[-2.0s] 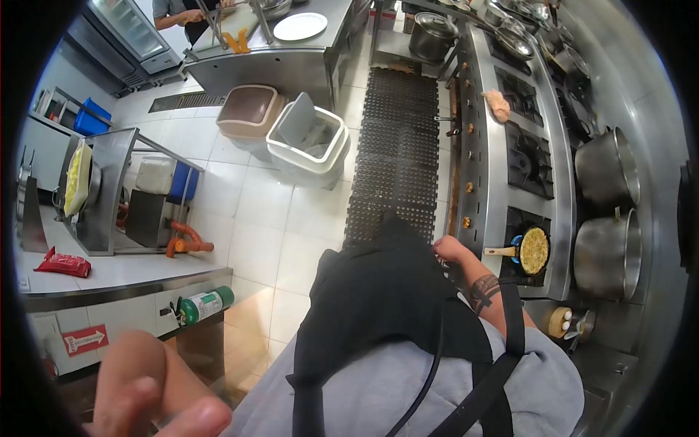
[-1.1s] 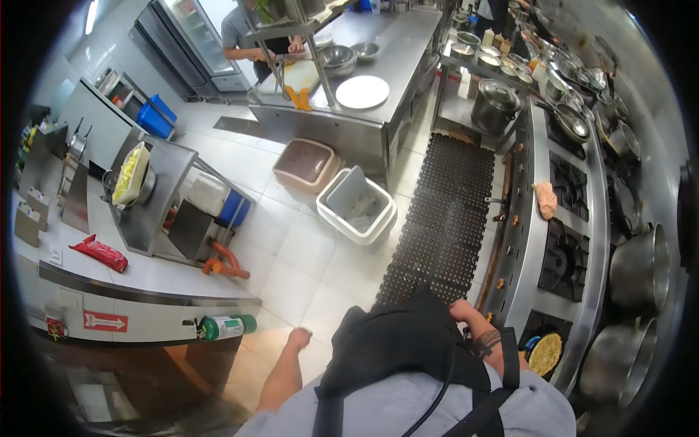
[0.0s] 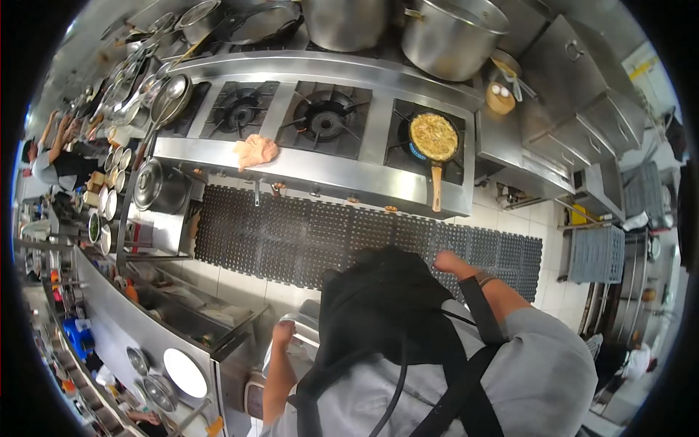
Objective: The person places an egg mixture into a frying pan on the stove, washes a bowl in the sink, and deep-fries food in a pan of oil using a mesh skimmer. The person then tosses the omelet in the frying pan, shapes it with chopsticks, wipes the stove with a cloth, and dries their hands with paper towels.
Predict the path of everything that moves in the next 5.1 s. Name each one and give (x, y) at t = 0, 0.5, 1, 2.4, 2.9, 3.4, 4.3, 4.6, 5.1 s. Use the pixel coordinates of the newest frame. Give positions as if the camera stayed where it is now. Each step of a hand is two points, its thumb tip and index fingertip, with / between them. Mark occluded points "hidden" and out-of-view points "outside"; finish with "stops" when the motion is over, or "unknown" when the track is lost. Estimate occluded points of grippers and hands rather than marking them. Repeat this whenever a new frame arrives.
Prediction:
left hand: (292, 321)/(296, 322) (295, 292)/(294, 290) (303, 310)/(301, 311) (194, 304)/(195, 302) (218, 323)/(223, 323) (201, 318)/(204, 317) (163, 295)/(167, 295) (120, 302)/(124, 303) unknown
right hand: (433, 266)/(436, 265) (429, 279)/(431, 279) (423, 260)/(427, 262) (277, 225)/(281, 227) (199, 215)/(202, 215) (95, 284)/(100, 286) unknown

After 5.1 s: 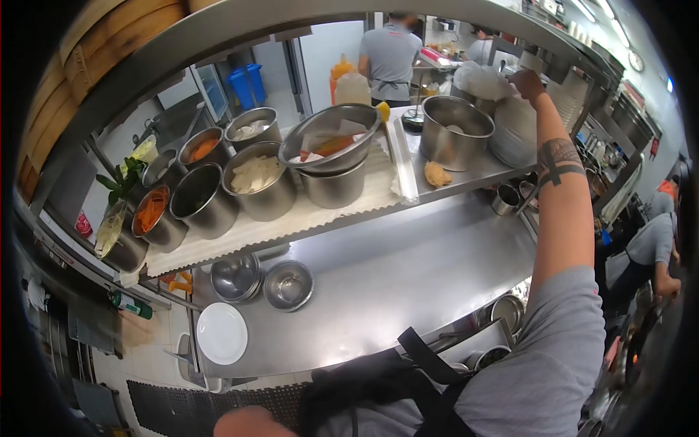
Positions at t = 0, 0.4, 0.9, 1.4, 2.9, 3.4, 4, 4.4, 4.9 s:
left hand: outside outside outside (328, 425)/(341, 428) (313, 382)/(310, 387) stops
right hand: (515, 86)/(510, 81) (531, 98)/(518, 84) (538, 101)/(526, 88) (532, 87)/(530, 85) (461, 78)/(464, 75) (459, 57)/(458, 57) (462, 74)/(460, 71) (465, 58)/(463, 55) (463, 65)/(461, 61)

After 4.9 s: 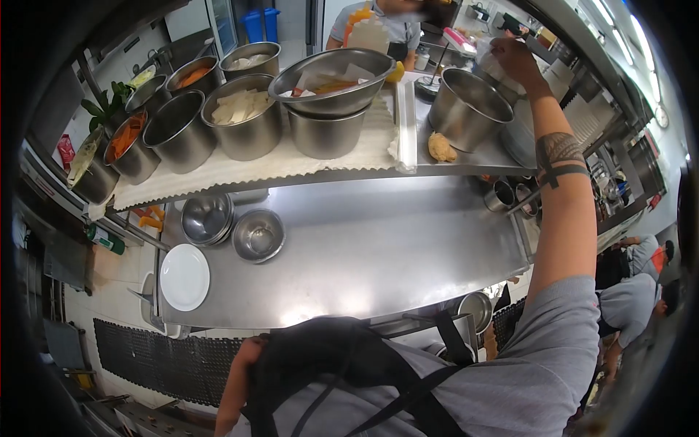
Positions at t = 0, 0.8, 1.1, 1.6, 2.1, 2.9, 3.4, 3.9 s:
white paper napkin: hidden (498, 47) (501, 47) (479, 44) (542, 85) (416, 203) (334, 224) (161, 315)
left hand: (266, 342)/(264, 345) (453, 208)/(452, 193) (501, 50)/(497, 37) (464, 26)/(457, 23) (541, 81)/(536, 71) (420, 243)/(421, 209) (285, 250)/(288, 229) (153, 327)/(133, 291)
right hand: (495, 48)/(493, 43) (496, 61)/(511, 41) (501, 55)/(511, 46) (507, 68)/(505, 59) (559, 108)/(548, 96) (445, 233)/(431, 227) (557, 161)/(556, 157) (217, 307)/(224, 261)

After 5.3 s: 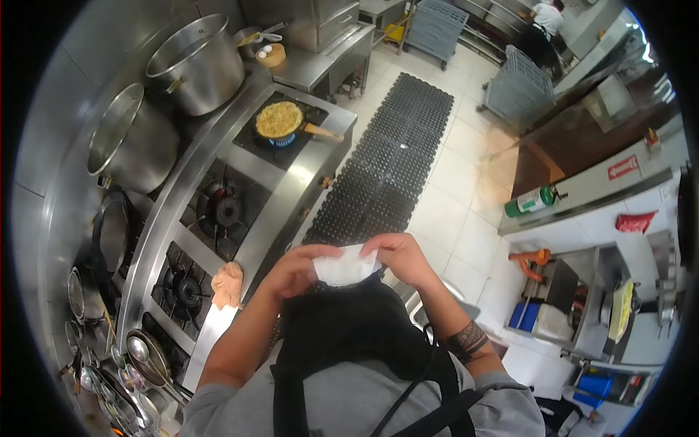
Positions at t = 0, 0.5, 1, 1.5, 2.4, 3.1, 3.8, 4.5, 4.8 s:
wooden-handled frying pan with omelet: (281, 120) (281, 120) (281, 120) (280, 118) (379, 24) outside outside (403, 22) (362, 63)
white paper napkin: (346, 265) (337, 175) (326, 135) (331, 136) (415, 36) hidden hidden hidden (407, 66)
left hand: (323, 262)/(335, 254) (330, 189)/(325, 175) (326, 144)/(320, 135) (337, 143)/(329, 139) (450, 140)/(448, 143) (433, 63)/(431, 67) (448, 78)/(445, 81) (449, 98)/(445, 101) (467, 149)/(463, 153)
right hand: (377, 254)/(365, 251) (350, 159)/(343, 158) (326, 125)/(330, 123) (319, 130)/(321, 138) (410, 31)/(416, 36) outside/(434, 0) outside (429, 25)/(433, 28) (396, 63)/(403, 65)

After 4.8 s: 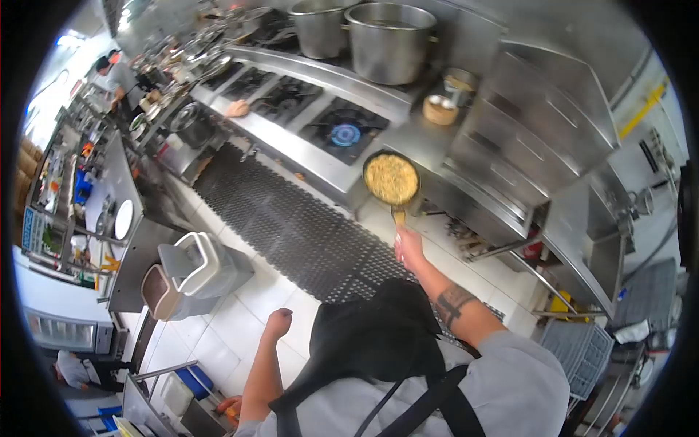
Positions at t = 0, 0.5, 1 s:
wooden-handled frying pan with omelet: (392, 180) (339, 122) (338, 117)
white paper napkin: (399, 245) (350, 201) (314, 170)
left hand: (291, 317)/(293, 313) (237, 270)/(240, 268) (191, 226)/(194, 229)
right hand: (399, 226)/(399, 238) (323, 157)/(327, 159) (307, 173)/(314, 173)

